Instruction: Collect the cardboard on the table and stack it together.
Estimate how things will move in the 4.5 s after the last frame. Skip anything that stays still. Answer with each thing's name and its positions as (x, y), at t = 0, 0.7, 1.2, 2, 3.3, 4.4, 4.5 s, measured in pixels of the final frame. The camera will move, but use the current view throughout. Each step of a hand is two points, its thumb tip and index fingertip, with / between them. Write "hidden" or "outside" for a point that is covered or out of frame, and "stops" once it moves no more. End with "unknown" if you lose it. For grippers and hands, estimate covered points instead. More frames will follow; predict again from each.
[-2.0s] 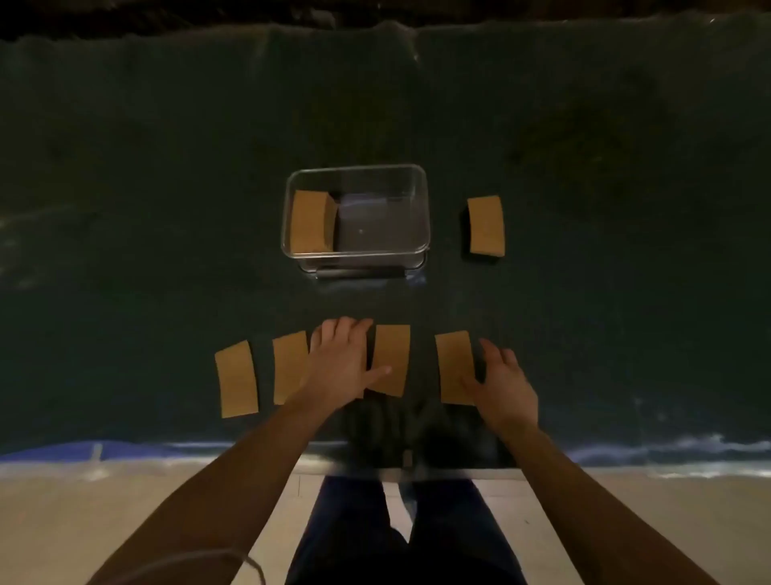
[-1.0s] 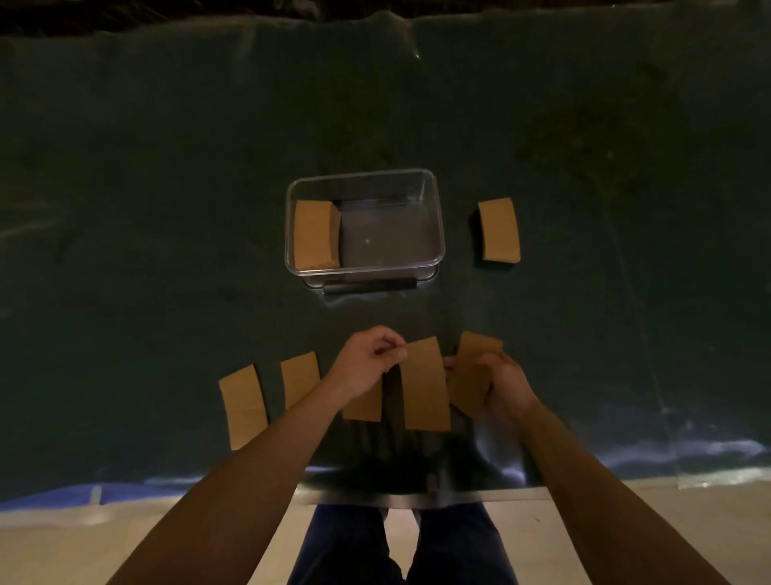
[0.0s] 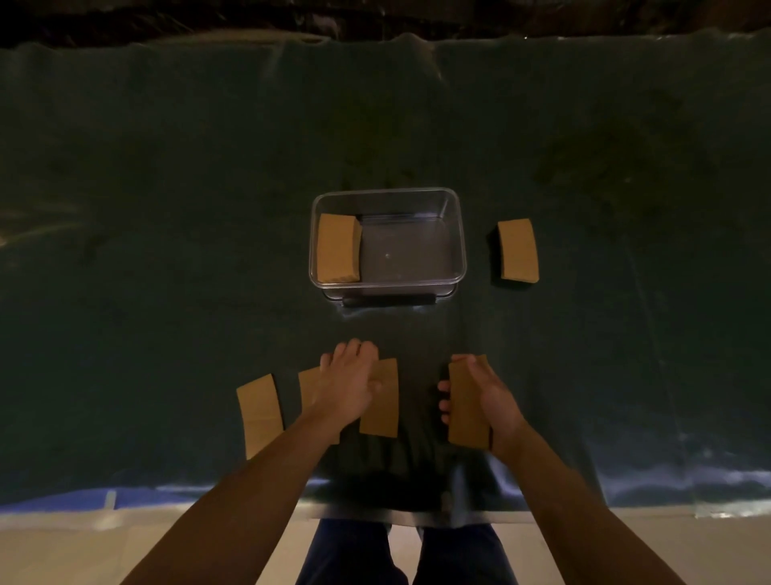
brown cardboard piece: (467, 404) (444, 398) (441, 401) hidden hidden hidden hidden
brown cardboard piece: (379, 398) (377, 385) (341, 399) (404, 405) hidden hidden hidden
brown cardboard piece: (316, 404) (316, 404) (320, 421) hidden hidden hidden hidden
brown cardboard piece: (260, 415) (260, 415) (260, 415) (260, 415) (384, 403) (528, 365) (550, 356)
left hand: (378, 383)/(378, 361) (362, 363)/(364, 357) (324, 384)/(327, 367) (394, 383)/(395, 361) (362, 375)/(363, 366) (541, 428)/(594, 315) (575, 423)/(626, 302)
right hand: (466, 359)/(449, 363) (429, 353)/(418, 358) (424, 359)/(416, 364) (403, 349)/(362, 389) (382, 346)/(344, 379) (555, 294)/(493, 322) (576, 286)/(516, 310)

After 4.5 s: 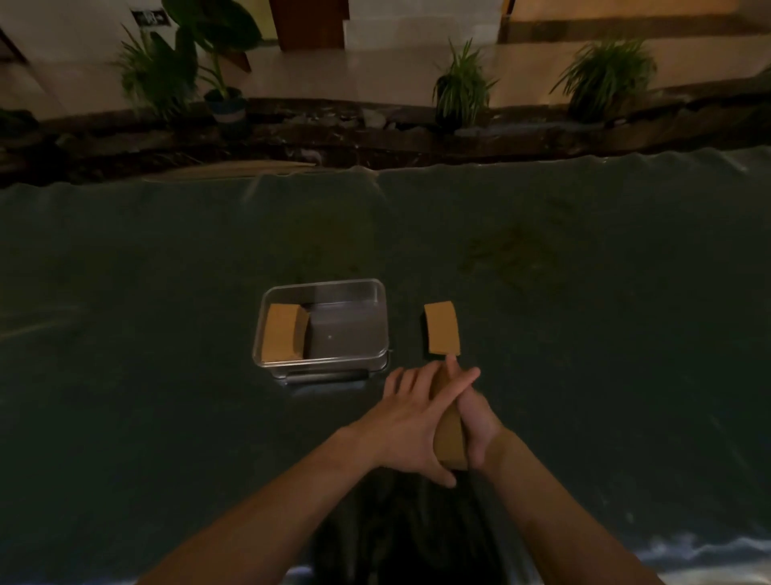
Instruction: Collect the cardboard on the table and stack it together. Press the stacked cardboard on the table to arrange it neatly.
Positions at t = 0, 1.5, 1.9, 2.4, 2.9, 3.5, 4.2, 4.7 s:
brown cardboard piece: (448, 419) (449, 318) (441, 324) hidden hidden hidden hidden hidden
thick stack of brown cardboard: (441, 328) hidden hidden (437, 328) (438, 327) (388, 408) (264, 446) (272, 441)
left hand: (459, 478)/(482, 364) (470, 354)/(449, 277) (427, 322)/(425, 319) (426, 320)/(419, 322) (424, 326)/(431, 331) (400, 424)/(378, 377) (265, 434)/(261, 433) (262, 424)/(263, 427)
right hand: (455, 353)/(418, 378) (454, 330)/(452, 329) (449, 322)/(455, 323) (442, 325)/(459, 318) (427, 327)/(439, 324) (390, 432)/(387, 411) (275, 469)/(268, 446) (272, 449)/(274, 421)

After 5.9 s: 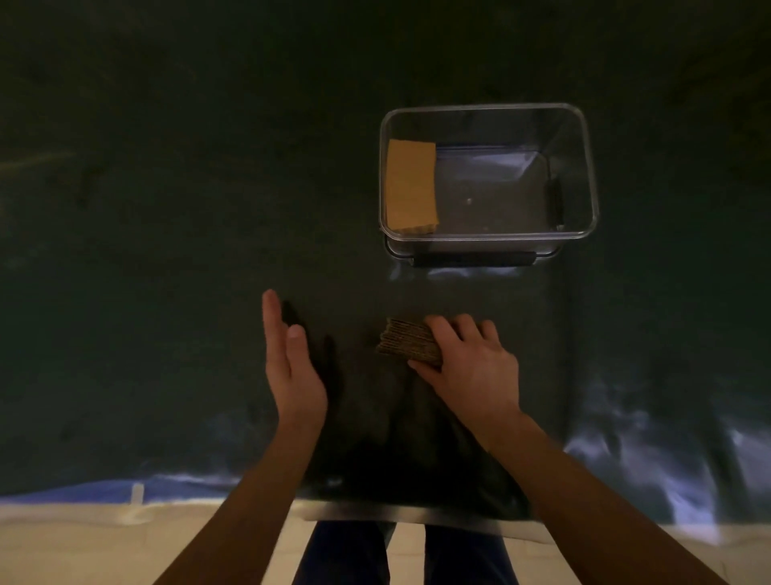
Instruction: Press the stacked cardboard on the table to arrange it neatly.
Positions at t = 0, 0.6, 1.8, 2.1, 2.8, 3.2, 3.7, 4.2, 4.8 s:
thick stack of brown cardboard: (419, 341) (425, 347) (449, 349) (448, 347) (439, 345) stops
left hand: (293, 326)/(272, 297) (377, 328)/(366, 294) (436, 339)/(422, 324) (433, 335)/(417, 320) (430, 338)/(416, 321) (428, 338)/(416, 322) (427, 337)/(415, 320) (426, 340)/(414, 326) (423, 391)/(420, 331)
right hand: (413, 363)/(431, 326) (422, 369)/(436, 326) (541, 351)/(573, 322) (492, 347)/(515, 317) (445, 342)/(461, 305) (432, 369)/(467, 311) (432, 378)/(453, 317) (431, 371)/(450, 330) (430, 368)/(447, 330)

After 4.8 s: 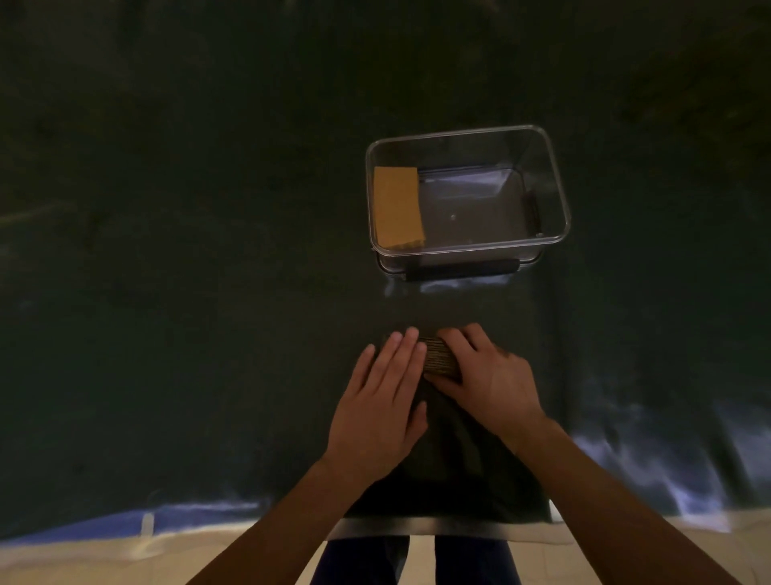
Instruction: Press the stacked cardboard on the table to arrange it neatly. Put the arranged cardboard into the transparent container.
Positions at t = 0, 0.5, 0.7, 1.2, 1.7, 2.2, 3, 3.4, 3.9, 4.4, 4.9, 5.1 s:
thick stack of brown cardboard: (436, 357) (434, 358) (429, 356) (430, 355) (429, 356) (429, 351) (421, 364) (419, 366) (423, 354) (408, 380) (413, 371) (418, 359)
left hand: (423, 397)/(416, 339) (414, 398)/(411, 333) (400, 378)/(373, 315) (377, 355)/(351, 320) (404, 379)/(414, 335) (399, 374)/(399, 335) (394, 382)/(394, 348) (395, 387)/(393, 352) (412, 386)/(397, 340) (413, 406)/(413, 357) (425, 406)/(423, 356) (434, 383)/(433, 335)
right hand: (429, 376)/(442, 338) (429, 377)/(444, 339) (429, 377)/(445, 339) (431, 379)/(447, 342) (442, 380)/(446, 334) (450, 375)/(456, 333) (441, 387)/(447, 345) (436, 388)/(439, 344) (424, 393)/(433, 353) (410, 395)/(420, 361) (410, 403)/(424, 367) (416, 395)/(425, 333)

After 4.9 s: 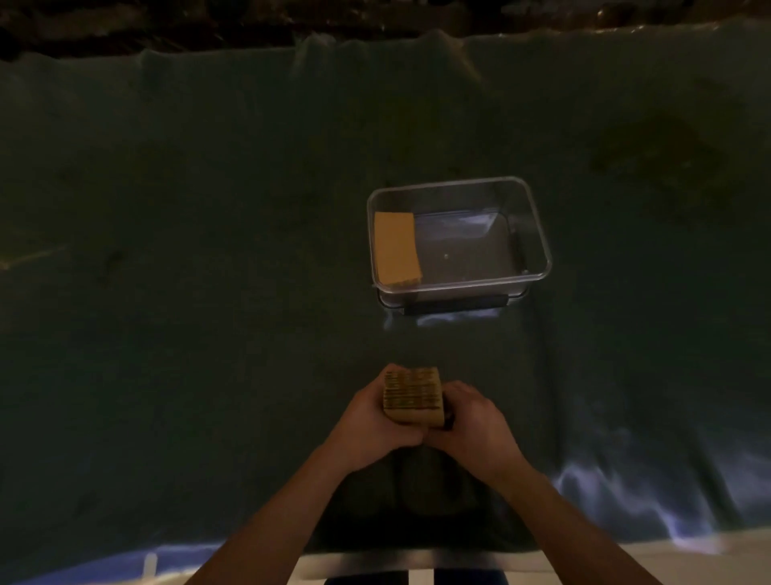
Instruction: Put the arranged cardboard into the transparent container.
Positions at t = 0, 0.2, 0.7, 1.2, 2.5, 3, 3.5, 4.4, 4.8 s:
thick stack of brown cardboard: (413, 400) (419, 388) (510, 345) (648, 236) (537, 174) (526, 181) (537, 169) (549, 111) (529, 153)
left hand: (425, 434)/(422, 386) (435, 410)/(432, 366) (529, 362)/(527, 320) (713, 169)/(595, 122) (582, 111)/(535, 113) (533, 133)/(527, 142) (570, 111)/(567, 128) (487, 107)/(501, 126) (551, 138)/(515, 146)
right hand: (411, 432)/(423, 397) (418, 421)/(424, 364) (497, 313)/(494, 293) (659, 183)/(611, 201) (508, 173)/(520, 128) (508, 168)/(537, 147) (526, 156)/(497, 150) (509, 127)/(534, 103) (504, 159)/(501, 157)

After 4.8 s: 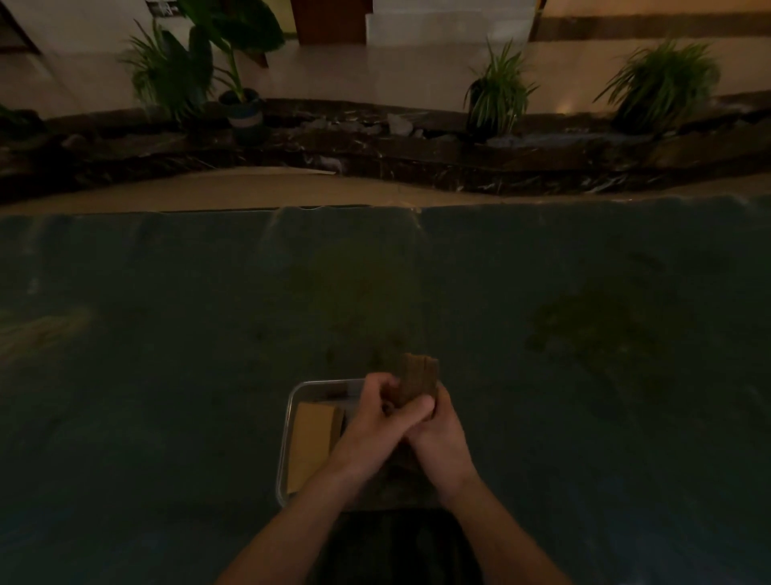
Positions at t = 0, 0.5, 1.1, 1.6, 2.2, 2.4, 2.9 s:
thick stack of brown cardboard: (417, 396) (403, 411) (402, 409) (402, 422) (414, 443) (421, 443) (426, 446)
left hand: (427, 397)/(407, 383) (408, 396)/(397, 388) (416, 398)/(407, 383) (404, 404)/(394, 400) (411, 426)/(398, 415) (418, 428)/(412, 420) (414, 427)/(420, 443)
right hand: (388, 406)/(401, 384) (402, 401)/(379, 406) (397, 414)/(409, 398) (424, 407)/(435, 395) (448, 416)/(446, 416) stops

